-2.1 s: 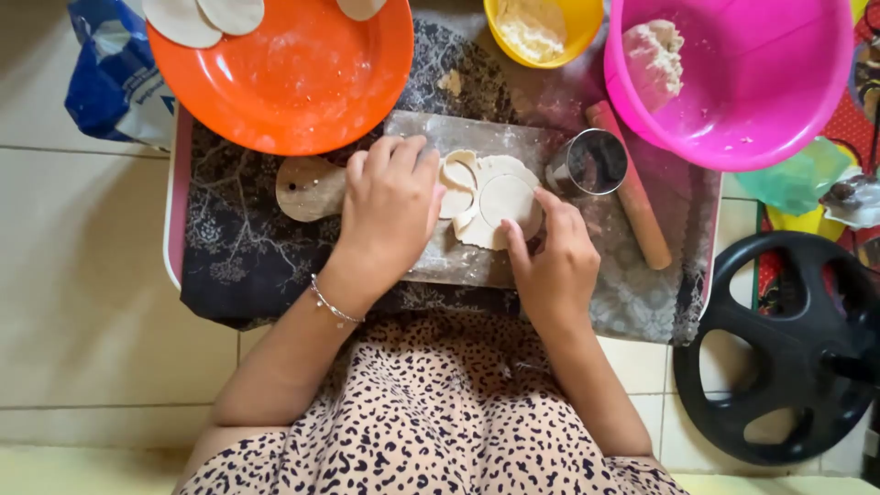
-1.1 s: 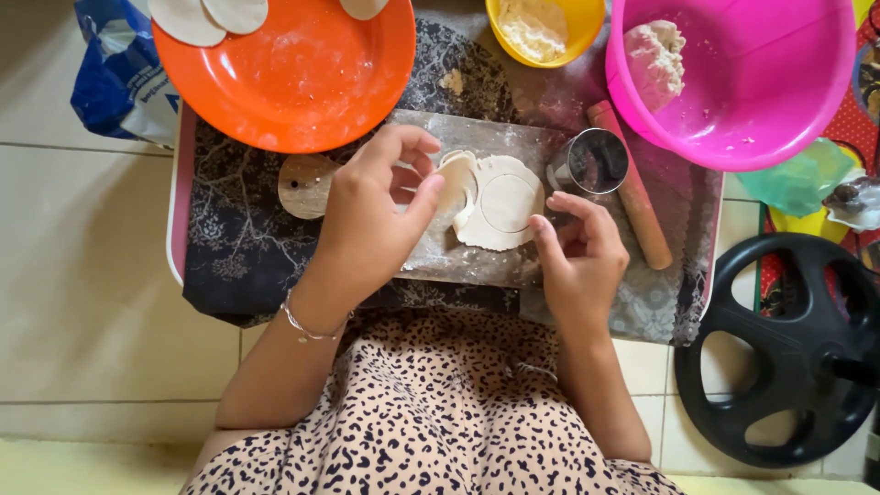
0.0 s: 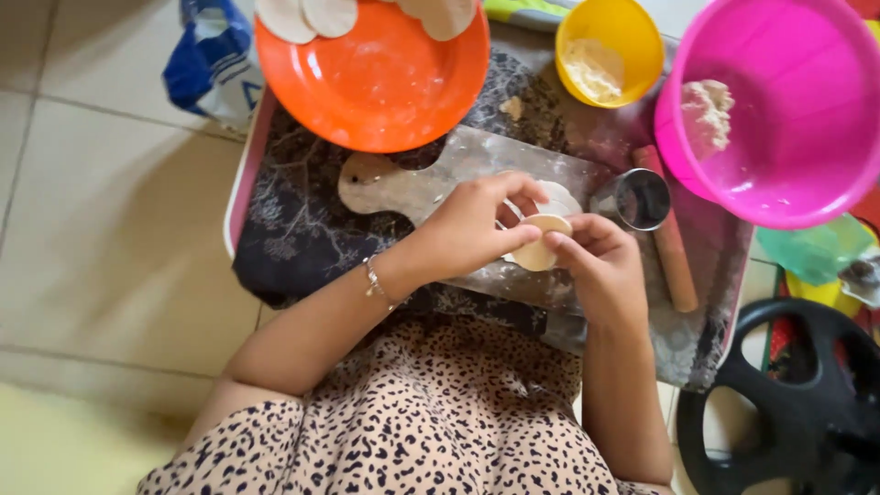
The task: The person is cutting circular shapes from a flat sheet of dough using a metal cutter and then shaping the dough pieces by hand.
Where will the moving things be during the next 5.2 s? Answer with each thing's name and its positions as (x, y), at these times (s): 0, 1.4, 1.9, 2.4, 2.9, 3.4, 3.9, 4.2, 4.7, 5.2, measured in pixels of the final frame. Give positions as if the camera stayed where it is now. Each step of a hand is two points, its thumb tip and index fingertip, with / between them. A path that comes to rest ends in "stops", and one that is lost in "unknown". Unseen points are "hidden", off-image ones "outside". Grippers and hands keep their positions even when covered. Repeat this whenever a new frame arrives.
round dough disc: (540, 242) hidden hidden (380, 12) stops
dough sheet trimmings: (557, 195) (557, 195) (557, 195) (557, 195) (542, 255) (555, 260) (561, 221) (539, 220) (477, 190) (477, 190)
right hand: (545, 238)/(553, 228) (631, 246)/(621, 238) (642, 254)/(630, 248) (629, 258)/(627, 246) (598, 258)/(601, 248) (601, 254)/(604, 244) (563, 235)/(568, 230) (548, 239)/(557, 236) (592, 237)/(591, 234) (612, 245)/(607, 245)

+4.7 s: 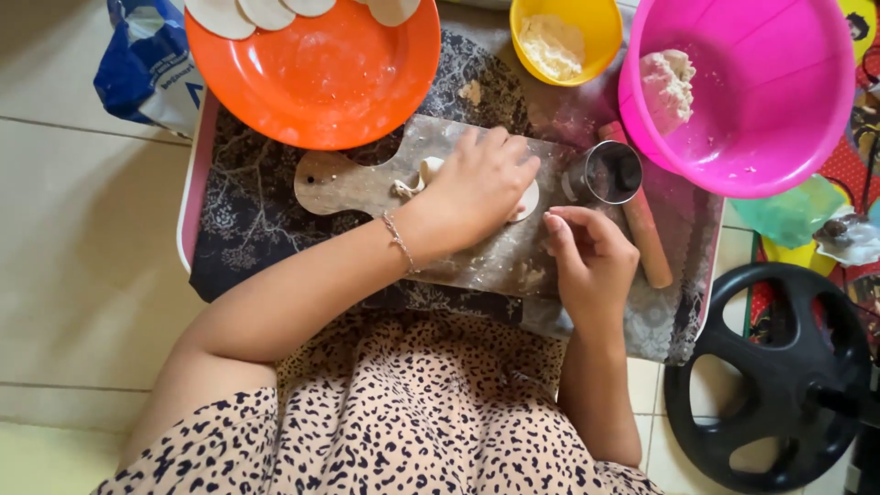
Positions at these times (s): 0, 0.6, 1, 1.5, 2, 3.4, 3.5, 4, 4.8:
round dough disc: (523, 201) (523, 204) (364, 99) outside outside outside stops
large lump of dough: (667, 88) (667, 88) (667, 88) (667, 88) (667, 88) (667, 88) (667, 88) (626, 106) (628, 105)
left hand: (512, 205)/(527, 165) (522, 185)/(529, 183) (358, 81)/(365, 77) outside outside (427, 178)/(422, 170) (411, 174)/(407, 175) (380, 181)/(377, 193) (380, 175)/(377, 197)
right hand: (554, 220)/(553, 216) (576, 225)/(571, 225) (589, 228)/(584, 221) (606, 223)/(601, 216) (604, 225)/(601, 220) (644, 117)/(638, 99) (768, 111)/(775, 100) (639, 62)/(639, 88) (635, 89)/(637, 89)

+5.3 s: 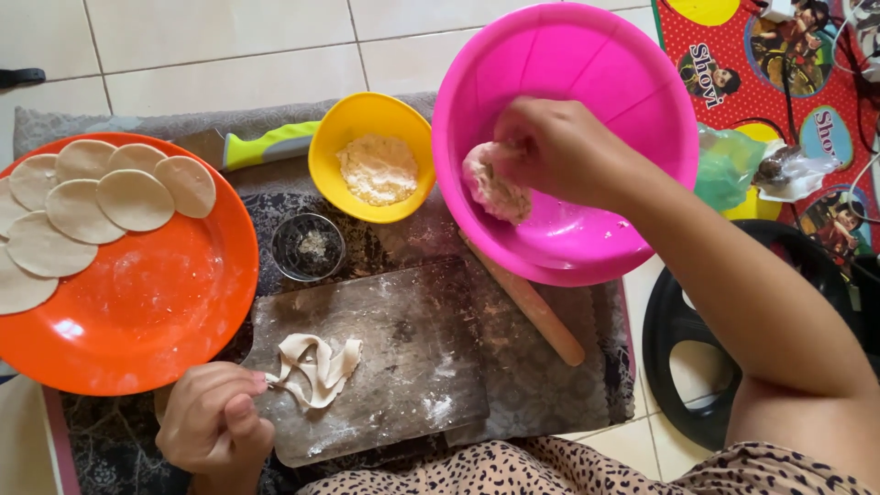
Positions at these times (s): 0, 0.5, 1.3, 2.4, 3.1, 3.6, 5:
large lump of dough: (496, 182) (526, 154) (511, 195) (593, 194) (557, 197) (538, 206) (507, 200)
left hand: (245, 385)/(259, 390) (247, 385)/(260, 391) (238, 389)/(254, 391) (232, 393)/(248, 396) (232, 390)/(250, 394) (236, 388)/(251, 397) (227, 395)/(247, 405)
right hand: (501, 163)/(507, 150) (550, 154)/(546, 115) (541, 199)/(541, 175) (627, 203)/(628, 171) (590, 206)/(592, 173) (568, 216)/(571, 203) (548, 232)/(536, 210)

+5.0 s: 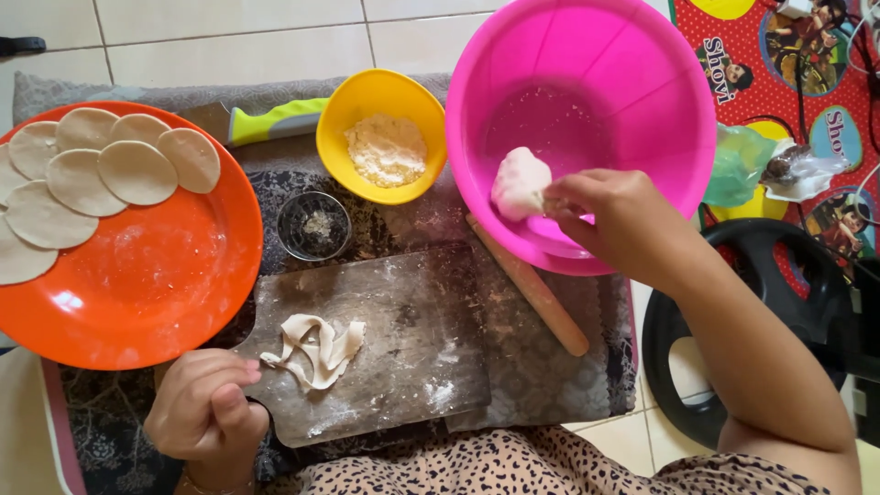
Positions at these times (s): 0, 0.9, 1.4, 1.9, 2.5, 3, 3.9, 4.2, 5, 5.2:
dough sheet trimmings: (319, 349) (319, 349) (319, 349) (319, 349) (319, 349) (319, 349) (303, 376) (310, 357) (322, 355) (303, 370)
large lump of dough: (521, 184) (539, 166) (517, 153) (514, 150) stops
small piece of dough: hidden hidden hidden hidden (566, 96) (536, 93) (344, 355) (330, 350) hidden hidden
left hand: (230, 371)/(250, 382) (230, 375)/(250, 385) (229, 377)/(250, 385) (233, 374)/(252, 383) (232, 371)/(251, 381) (226, 392)/(247, 389) (348, 404)/(294, 359) (334, 375)/(299, 345) (319, 403)/(318, 365) (260, 431)/(252, 399)
right hand: (561, 220)/(550, 196) (561, 169)/(569, 144) (548, 132)/(546, 129) (533, 129)/(532, 101) (566, 101)/(569, 89) (532, 99)/(533, 91) (348, 359)/(344, 333) (346, 352)/(337, 334) (326, 393)/(313, 334) (301, 403)/(287, 344)

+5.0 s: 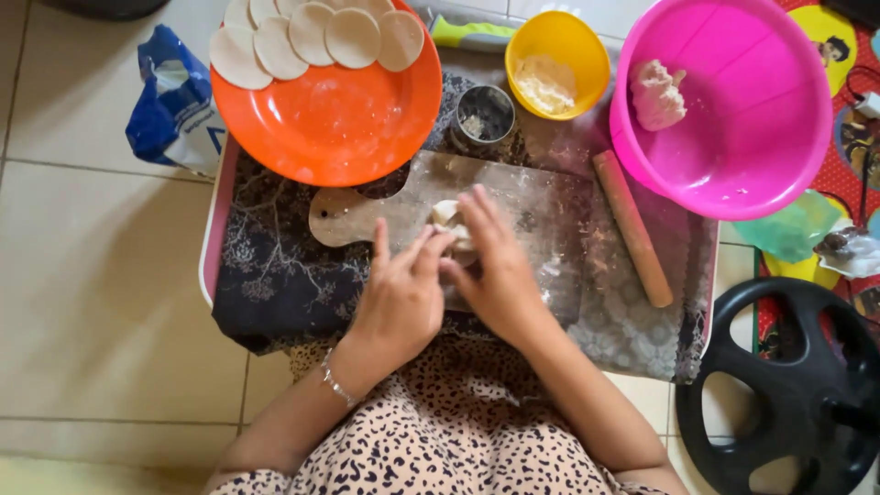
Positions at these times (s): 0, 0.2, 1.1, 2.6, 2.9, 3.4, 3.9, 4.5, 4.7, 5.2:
dough sheet trimmings: (450, 227) (424, 241) (580, 212) (396, 149) (426, 171) (421, 162) (451, 157) (481, 184) (456, 180) (502, 176)
left hand: (434, 268)/(447, 231) (397, 261)/(407, 227) (470, 213)/(485, 198) (384, 108)/(413, 131) (436, 118)/(453, 134) (396, 101)/(442, 141) (457, 123)/(468, 116) (486, 161)/(501, 161) (473, 138)/(486, 148) (440, 117)/(453, 197)
right hand: (441, 263)/(461, 195) (412, 271)/(427, 207) (624, 148)/(592, 214) (418, 315)/(416, 217) (480, 304)/(486, 219) (424, 299)/(424, 208) (496, 282)/(537, 198) (565, 150)/(542, 121) (574, 142)/(556, 122) (568, 147)/(536, 140)

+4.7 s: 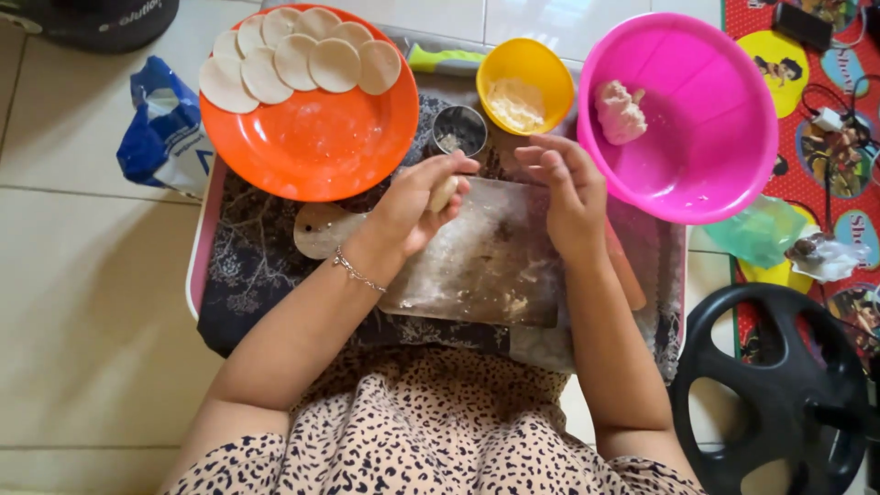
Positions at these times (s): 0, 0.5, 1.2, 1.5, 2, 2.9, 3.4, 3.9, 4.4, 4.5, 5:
dough sheet trimmings: (443, 193) (485, 188) (552, 180) (548, 196) (514, 193) (541, 189) (561, 182) (532, 177) (532, 194) (532, 197) hidden
left hand: (457, 152)/(470, 162) (425, 132)/(439, 206) (484, 180)/(509, 178) (479, 181)/(485, 195) (463, 174)/(472, 193) (425, 161)/(468, 186) (423, 163)/(468, 187) (434, 159)/(467, 185) (432, 154)/(464, 183) (428, 152)/(463, 179) (421, 149)/(461, 177)
right hand: (550, 153)/(533, 135) (544, 157)/(515, 152) (545, 169)/(535, 154) (586, 142)/(552, 201) (522, 176)/(503, 167) (552, 162)/(533, 154) (599, 140)/(565, 197) (548, 150)/(511, 140) (594, 135)/(564, 195) (523, 171)/(517, 184) (605, 141)/(566, 200)

